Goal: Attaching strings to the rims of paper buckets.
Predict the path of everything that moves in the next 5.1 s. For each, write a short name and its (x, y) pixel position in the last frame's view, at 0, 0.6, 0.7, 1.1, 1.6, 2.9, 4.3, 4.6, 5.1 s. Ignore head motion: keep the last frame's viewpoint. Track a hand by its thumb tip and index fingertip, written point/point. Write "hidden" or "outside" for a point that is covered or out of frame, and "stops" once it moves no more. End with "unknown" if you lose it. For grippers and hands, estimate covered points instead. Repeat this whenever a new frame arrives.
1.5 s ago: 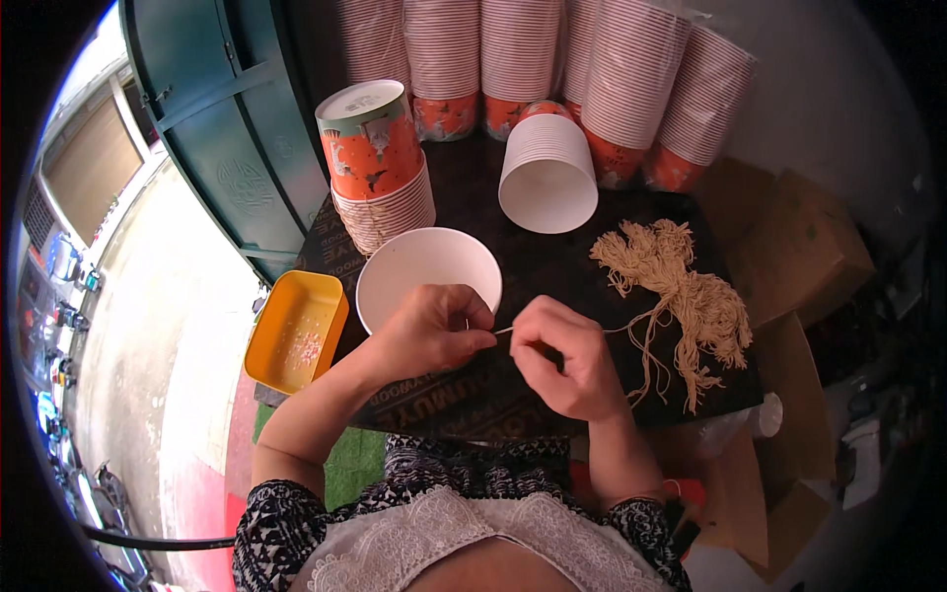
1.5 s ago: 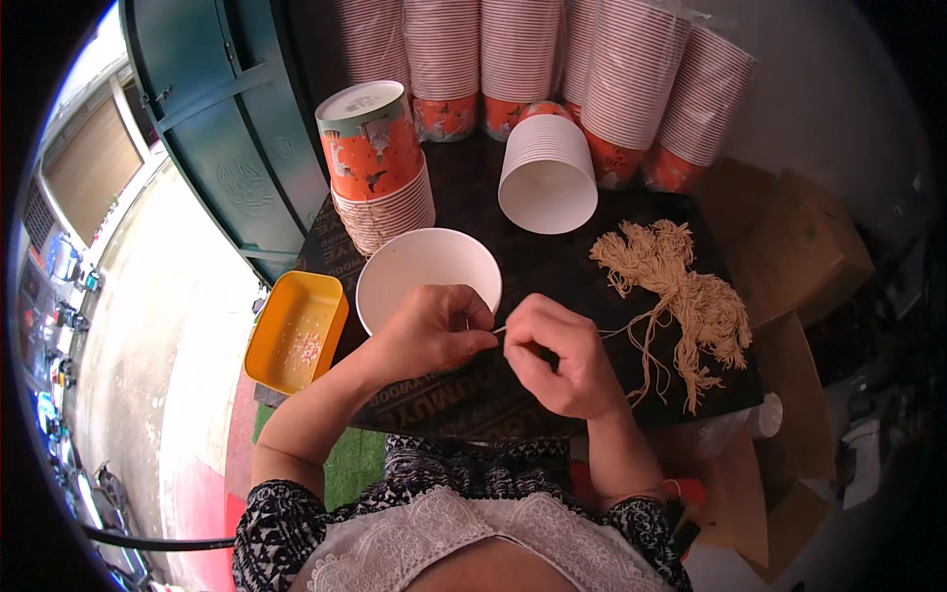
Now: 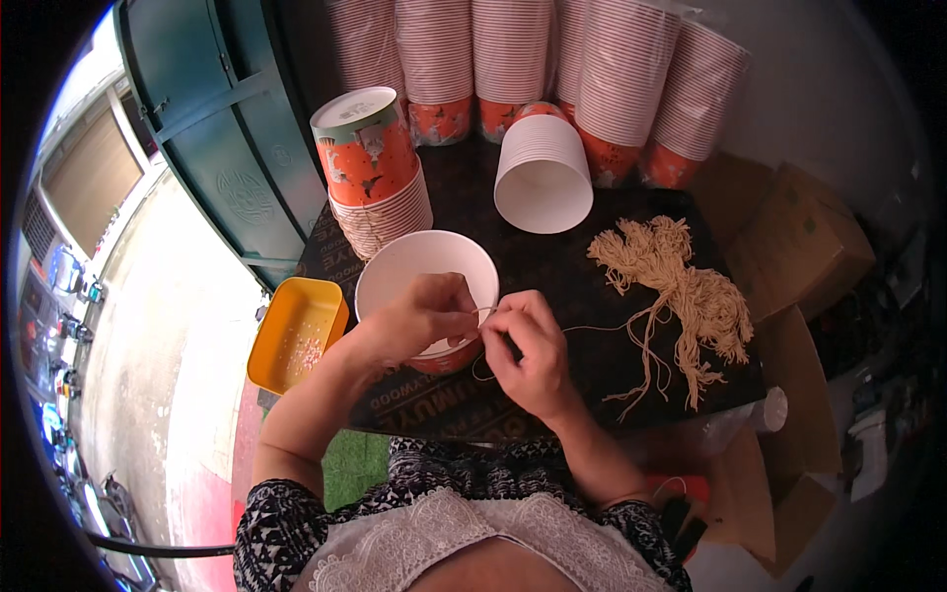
orange paper bucket with white interior: (428, 293) (428, 293) (428, 293) (428, 293) (436, 286) (439, 283) (447, 285) (448, 284) (475, 285)
piece of tan string: (482, 320) (479, 320) (479, 319) (481, 311) (484, 325) (480, 331) (499, 345) (503, 347) (482, 333)
left hand: (471, 323)/(468, 321) (479, 329)/(474, 318) (476, 329)/(465, 318) (474, 330)/(465, 323) (465, 325)/(459, 321) (466, 338)/(460, 330) (464, 331)/(464, 329) (461, 326)/(462, 322) (437, 303)/(441, 303)
right hand: (488, 332)/(493, 324) (486, 315)/(488, 307) (487, 316)/(487, 307) (490, 314)/(481, 302) (488, 340)/(493, 332) (484, 323)/(488, 318) (513, 352)/(517, 340) (529, 357)/(530, 354) (543, 368)/(549, 353)

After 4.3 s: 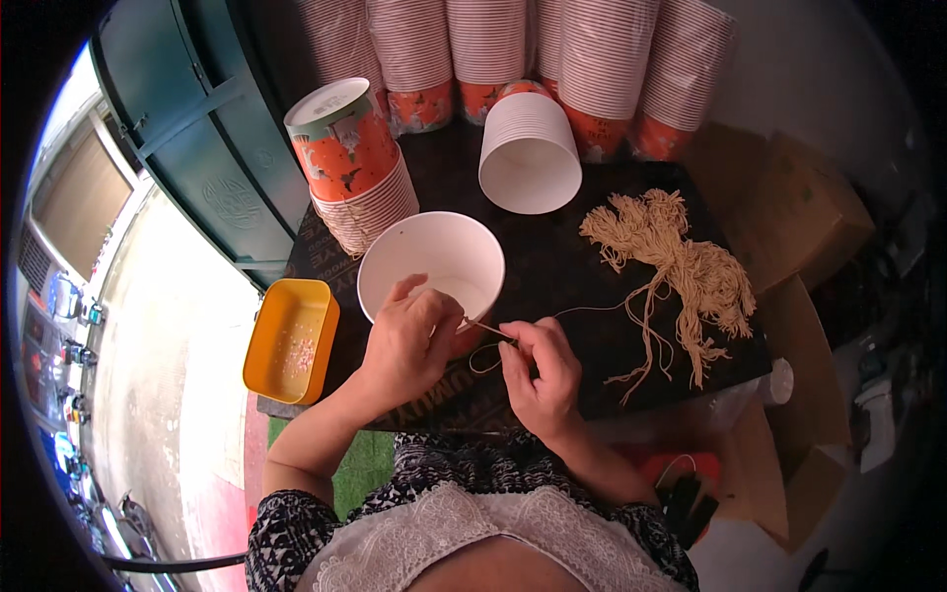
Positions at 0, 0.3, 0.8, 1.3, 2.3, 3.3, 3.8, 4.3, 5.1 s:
orange paper bucket with white interior: (432, 275) (433, 274) (459, 272) (420, 276) (409, 268) (374, 257) (384, 256) (399, 277) (412, 273)
piece of tan string: (494, 332) (498, 334) (476, 320) (479, 328) (479, 328) (479, 328) hidden hidden hidden
left hand: (454, 321)/(453, 319) (450, 316)/(451, 313) (426, 294)/(429, 294) (344, 271)/(356, 255) (349, 281)/(355, 264) (298, 257)/(303, 239) (335, 290)/(339, 267) (336, 304)/(338, 288) (372, 316)/(372, 303)
right hand: (507, 340)/(509, 327) (524, 344)/(525, 340) (539, 353)/(544, 339) (728, 486)/(737, 483) (671, 521)/(707, 516) (749, 451)/(750, 447) (560, 374)/(606, 340) (475, 277)/(481, 271) (464, 290)/(490, 270)

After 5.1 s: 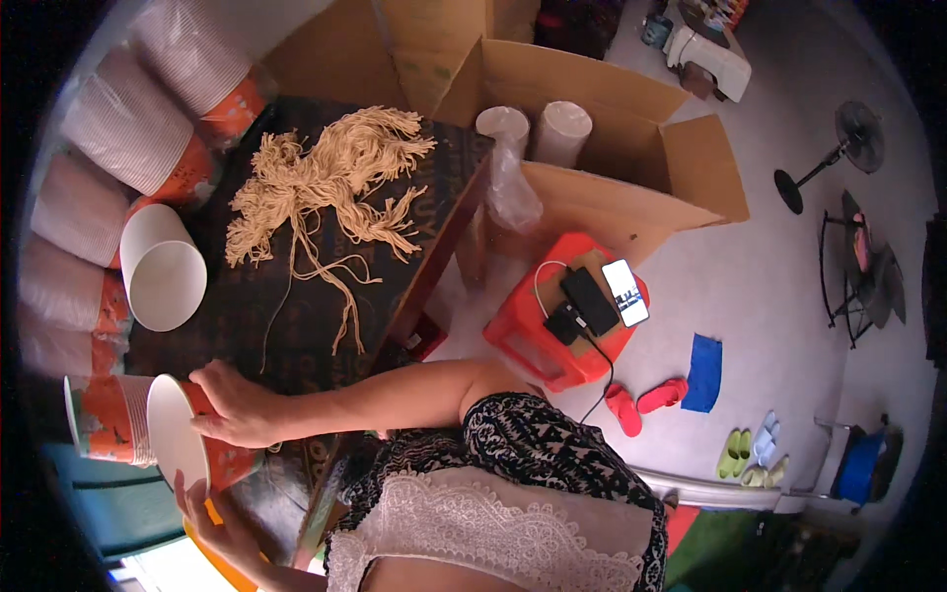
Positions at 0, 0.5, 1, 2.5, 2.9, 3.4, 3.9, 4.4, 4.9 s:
orange paper bucket with white interior: (192, 440) (190, 441) (185, 457) (183, 431) (183, 431) (183, 431) (183, 431) (183, 431) (191, 414)
left hand: (208, 492)/(199, 486) (216, 466)/(198, 453) (199, 522)/(178, 490) (273, 455)/(274, 451) (254, 471)/(251, 465) (216, 489)/(220, 486) (225, 490)/(226, 488) (202, 494)/(203, 490) (197, 452)/(199, 425)
right hand: (202, 423)/(198, 390) (215, 424)/(217, 421) (158, 366)/(169, 378) (226, 399)/(207, 389) (254, 460)/(244, 450) (250, 438)/(250, 434) (247, 437)/(252, 439) (235, 432)/(236, 432) (220, 438)/(217, 429)

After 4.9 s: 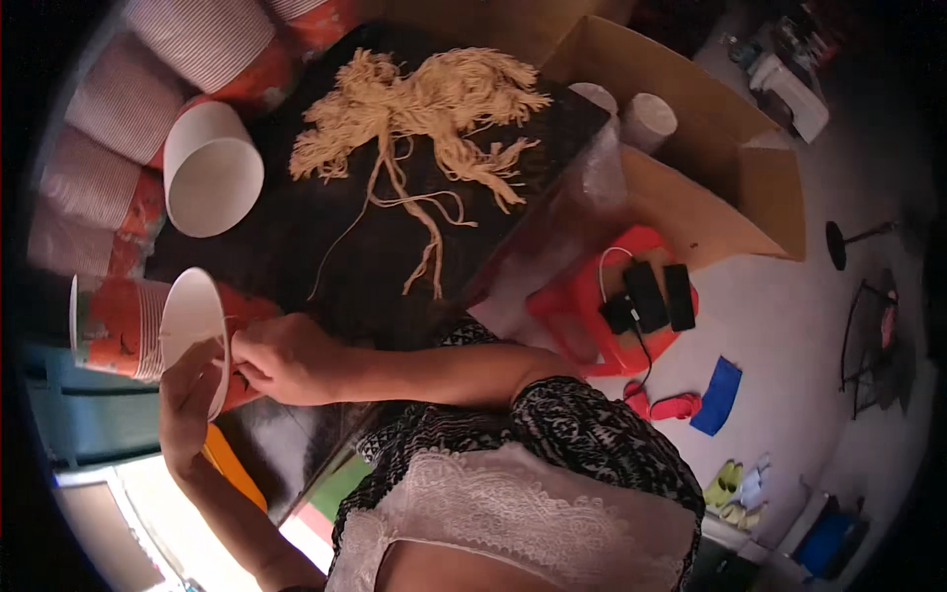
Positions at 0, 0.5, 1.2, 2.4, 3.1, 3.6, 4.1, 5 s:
orange paper bucket with white interior: (212, 336) (206, 360) stops
piece of tan string: (240, 318) (239, 318) (238, 312) hidden (198, 321) (199, 327) (201, 321) (203, 331)
left hand: (211, 381)/(220, 351) (190, 370)/(189, 351) (224, 358)/(223, 368) (227, 349)/(224, 342) (209, 349)/(211, 352) (210, 348)/(211, 352) (225, 352)/(220, 354) (218, 353)/(208, 352)
right hand: (244, 370)/(244, 360) (253, 361)/(252, 354) (261, 357)/(256, 348) (209, 331)/(200, 345) (226, 333)/(215, 333) (219, 338)/(213, 335) (220, 327)/(213, 322) (225, 336)/(214, 333)

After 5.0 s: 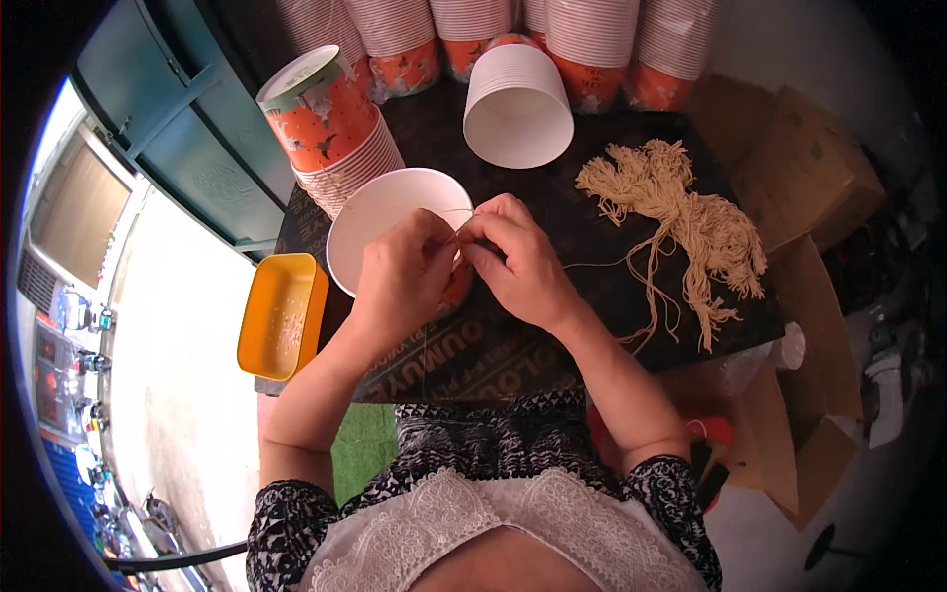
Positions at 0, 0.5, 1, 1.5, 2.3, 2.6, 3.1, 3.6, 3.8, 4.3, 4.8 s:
orange paper bucket with white interior: (400, 237) (404, 235) (369, 238) (391, 242) (398, 240) (409, 238) (411, 235) (409, 235) (409, 234) (408, 232) (418, 232)
piece of tan string: (457, 222) (456, 238) (441, 247) (447, 258) (432, 265) (436, 280) (446, 283) (433, 255) (444, 276) (423, 244) (448, 282)
left hand: (450, 250)/(442, 240) (435, 239)/(433, 245) (411, 230)/(411, 227) (429, 241)/(430, 244) (412, 228)/(400, 236) (429, 255)/(424, 252) (433, 282)/(430, 275) (434, 304)/(429, 297) (442, 303)/(435, 295) (435, 285)/(436, 277) (438, 284)/(435, 277)
right hand: (471, 245)/(466, 234) (485, 273)/(490, 267) (491, 270)/(489, 266) (476, 269)/(472, 266) (467, 294)/(468, 290) (464, 290)/(466, 279) (456, 289)/(462, 280) (459, 281)/(467, 271) (461, 280)/(468, 271) (457, 295)/(457, 283) (460, 292)/(461, 288)

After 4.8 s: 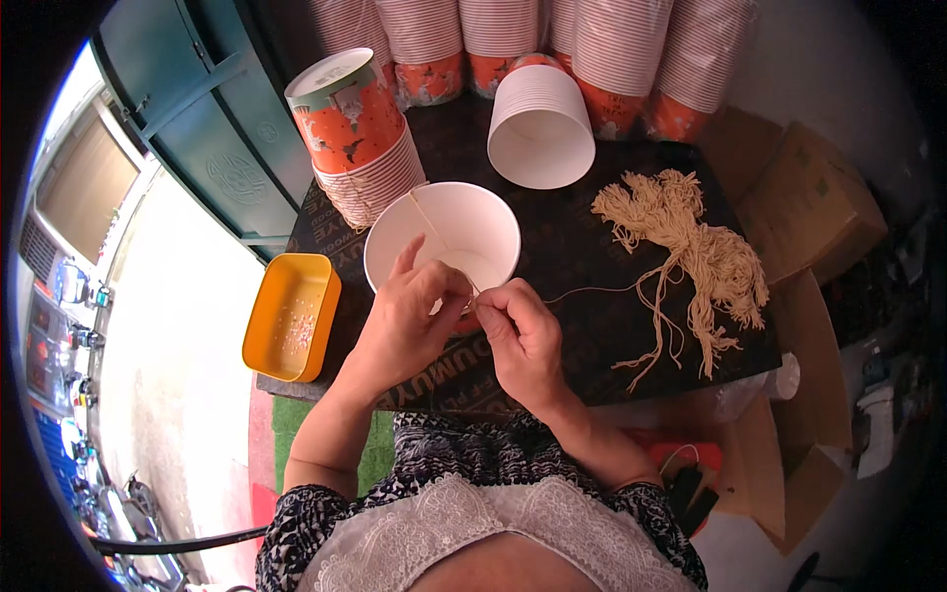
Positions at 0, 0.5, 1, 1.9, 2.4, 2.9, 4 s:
piece of tan string: (469, 297) (471, 296) (470, 295) (474, 294) (472, 299) (455, 254) (442, 236)
left hand: (459, 299)/(458, 293) (452, 304)/(466, 274) (454, 308)/(469, 276) (448, 308)/(460, 255) (453, 310)/(467, 289) (455, 310)/(472, 285) (463, 321)/(475, 303)

